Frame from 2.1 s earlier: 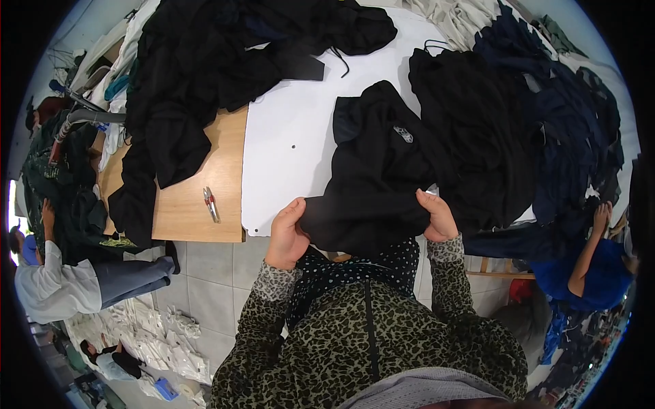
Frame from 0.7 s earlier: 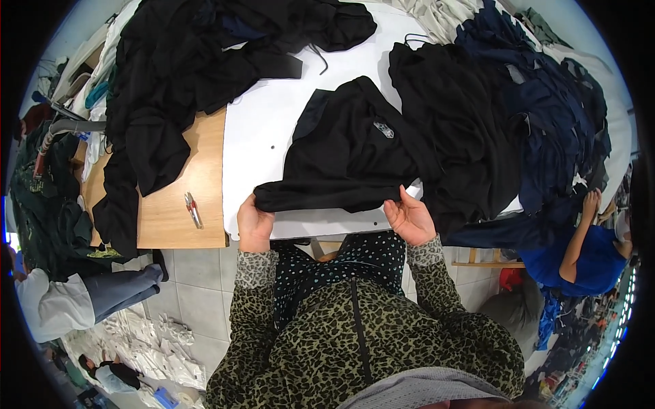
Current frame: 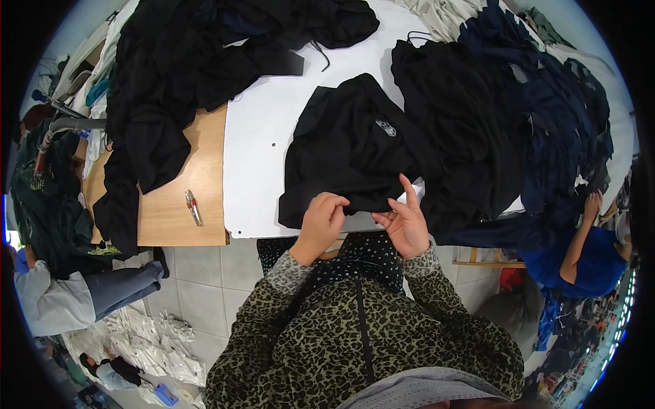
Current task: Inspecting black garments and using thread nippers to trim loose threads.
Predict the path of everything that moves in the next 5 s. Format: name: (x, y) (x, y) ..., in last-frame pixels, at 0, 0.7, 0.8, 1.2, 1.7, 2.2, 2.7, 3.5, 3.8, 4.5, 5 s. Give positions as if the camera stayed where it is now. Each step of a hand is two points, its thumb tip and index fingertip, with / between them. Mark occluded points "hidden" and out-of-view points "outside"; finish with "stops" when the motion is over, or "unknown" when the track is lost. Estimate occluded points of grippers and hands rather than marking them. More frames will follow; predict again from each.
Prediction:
black pants with logo: (350, 153) (350, 155) (349, 156) (349, 157) (348, 157) (347, 155) (348, 155) (348, 162) (335, 167) (340, 175) (341, 168)
left hand: (340, 207)/(345, 201) (331, 207)/(334, 193) (331, 207)/(334, 193) (333, 214)/(334, 193) (327, 216)/(331, 188) (328, 216)/(328, 190) (331, 219)/(332, 192) (285, 210)/(285, 204) (242, 231)/(245, 226) (269, 241)/(276, 229) (232, 201)/(238, 196)
right hand: (395, 200)/(387, 186) (398, 194)/(386, 198) (399, 194)/(386, 196) (402, 192)/(389, 194) (378, 200)/(380, 188) (354, 212)/(347, 184) (357, 215)/(348, 191) (369, 254)/(376, 246) (389, 239)/(391, 224) (407, 210)/(403, 213) (406, 209)/(397, 202)

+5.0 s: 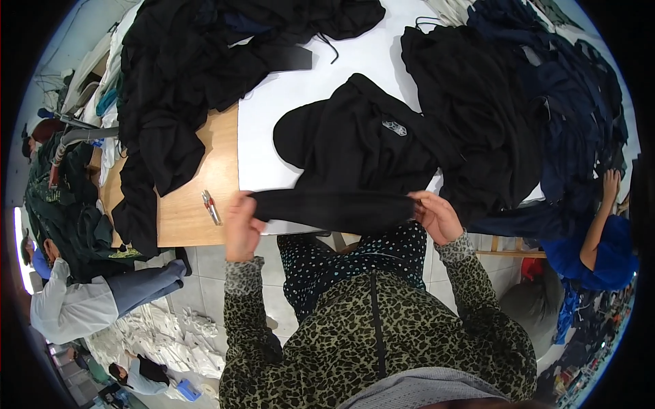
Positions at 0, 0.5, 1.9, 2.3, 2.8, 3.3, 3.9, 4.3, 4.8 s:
black pants with logo: (353, 162) (338, 152) (326, 153) (329, 152) (328, 152) (327, 151) (317, 146) (323, 149) (320, 155)
left hand: (246, 201)/(251, 196) (300, 192)/(295, 182) (371, 219)/(384, 192) (367, 209)/(376, 190) (366, 204)/(373, 196) (358, 227)/(363, 213) (299, 218)/(298, 214) (295, 216)/(289, 208) (272, 228)/(275, 224)
right hand: (422, 200)/(413, 193) (403, 201)/(405, 186) (396, 210)/(398, 206) (401, 205)/(399, 198) (388, 216)/(382, 214) (379, 225)/(376, 224) (426, 156)/(433, 136) (400, 197)/(406, 182) (440, 192)/(443, 188)

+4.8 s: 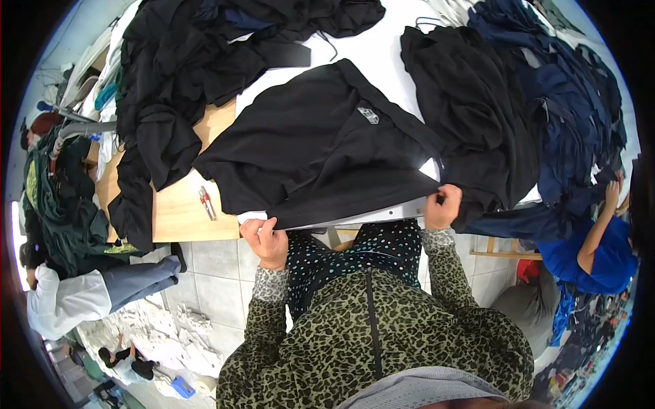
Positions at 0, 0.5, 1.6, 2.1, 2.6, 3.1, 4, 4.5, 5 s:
left hand: (270, 223)/(273, 217) (269, 226)/(269, 220) (269, 204)/(274, 199) (268, 190)/(270, 190) (309, 197)/(309, 174) (339, 215)/(340, 224) (353, 199)/(347, 193) (357, 229)/(361, 221) (366, 202)/(367, 200)
right hand: (438, 191)/(441, 188) (451, 193)/(458, 188) (418, 182)/(410, 183) (420, 170)/(422, 179) (398, 192)/(393, 190) (408, 196)/(404, 191) (415, 206)/(410, 198) (396, 196)/(395, 190) (380, 208)/(386, 188)

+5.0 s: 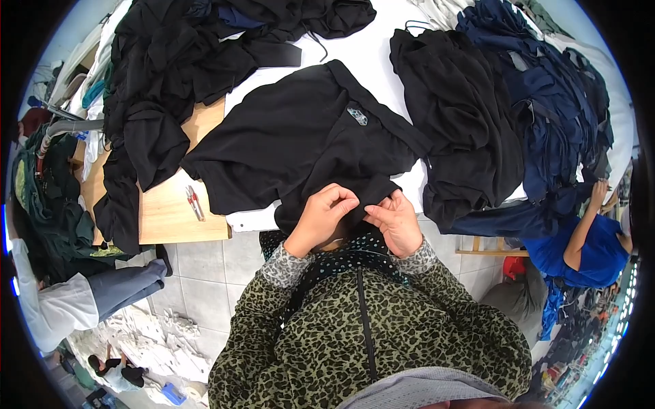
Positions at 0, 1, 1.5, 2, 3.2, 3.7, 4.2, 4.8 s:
black pants with logo: (310, 148) (292, 151) (293, 156) (307, 151) (311, 145) stops
red and silver thread nippers: (194, 203) (194, 203) (186, 201) (185, 213) (341, 182) (337, 185) (345, 207) (349, 208)
left hand: (355, 200)/(355, 199) (360, 201)/(356, 201) (195, 192)/(188, 191) (192, 210)/(192, 208) (356, 189)/(355, 195) (345, 196)/(346, 180) (352, 219)/(339, 199) (352, 217)/(342, 204)
right hand: (369, 206)/(375, 187) (367, 206)/(366, 197) (366, 191)/(359, 185) (373, 197)/(368, 179) (369, 204)/(363, 186) (370, 199)/(366, 191) (373, 202)/(376, 174) (370, 205)/(373, 176)

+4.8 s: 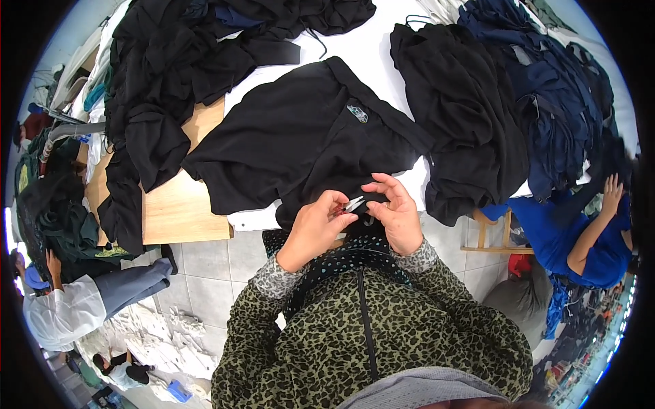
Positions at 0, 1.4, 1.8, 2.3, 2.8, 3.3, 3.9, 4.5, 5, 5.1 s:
black pants with logo: (309, 143) (308, 143) (314, 149) (311, 153) (314, 150) (314, 151) (305, 155) (303, 153) (303, 142) (295, 146)
red and silver thread nippers: (349, 208) (346, 219) (282, 237) (260, 227) (239, 204) (240, 202) (246, 199) (210, 206) (260, 195) (252, 193)
left hand: (352, 216)/(342, 203) (339, 208)/(349, 192) (282, 212)/(281, 206) (262, 210)/(262, 204) (245, 195)/(250, 191) (247, 193)/(253, 189) (247, 188)/(260, 178) (216, 200)/(223, 193) (268, 188)/(262, 180) (271, 180)/(265, 172)
right hand: (370, 205)/(373, 175) (382, 196)/(391, 162) (405, 184)/(406, 176) (375, 199)/(378, 194) (391, 180)/(390, 172) (398, 177)/(401, 167) (409, 182)/(388, 160) (387, 197)/(386, 176) (407, 157)/(415, 147) (392, 177)/(397, 168)

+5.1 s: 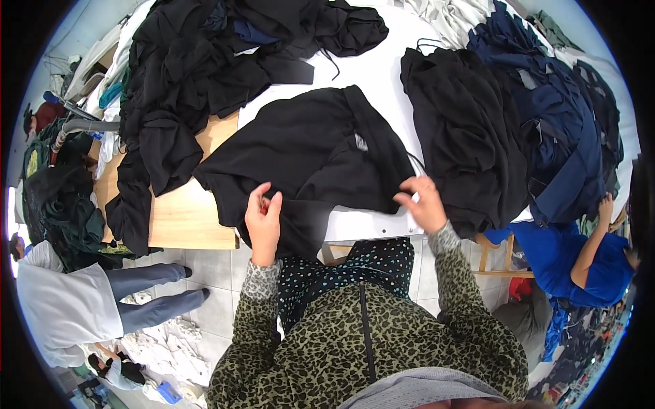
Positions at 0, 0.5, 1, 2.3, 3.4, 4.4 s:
black pants with logo: (307, 164) (297, 181) (297, 181) (313, 189) (302, 188) (317, 189)
red and silver thread nippers: (263, 206) (338, 214) (282, 207) (245, 240) (276, 240) (320, 254)
left hand: (281, 194)/(276, 186) (345, 225)/(338, 211) (294, 206)/(298, 203) (241, 241)/(240, 232) (280, 238)/(277, 229) (313, 235)/(321, 236)
right hand: (398, 198)/(403, 190) (344, 260)/(343, 246) (362, 225)/(360, 212) (429, 182)/(453, 174) (330, 251)/(319, 257) (394, 196)/(382, 186)

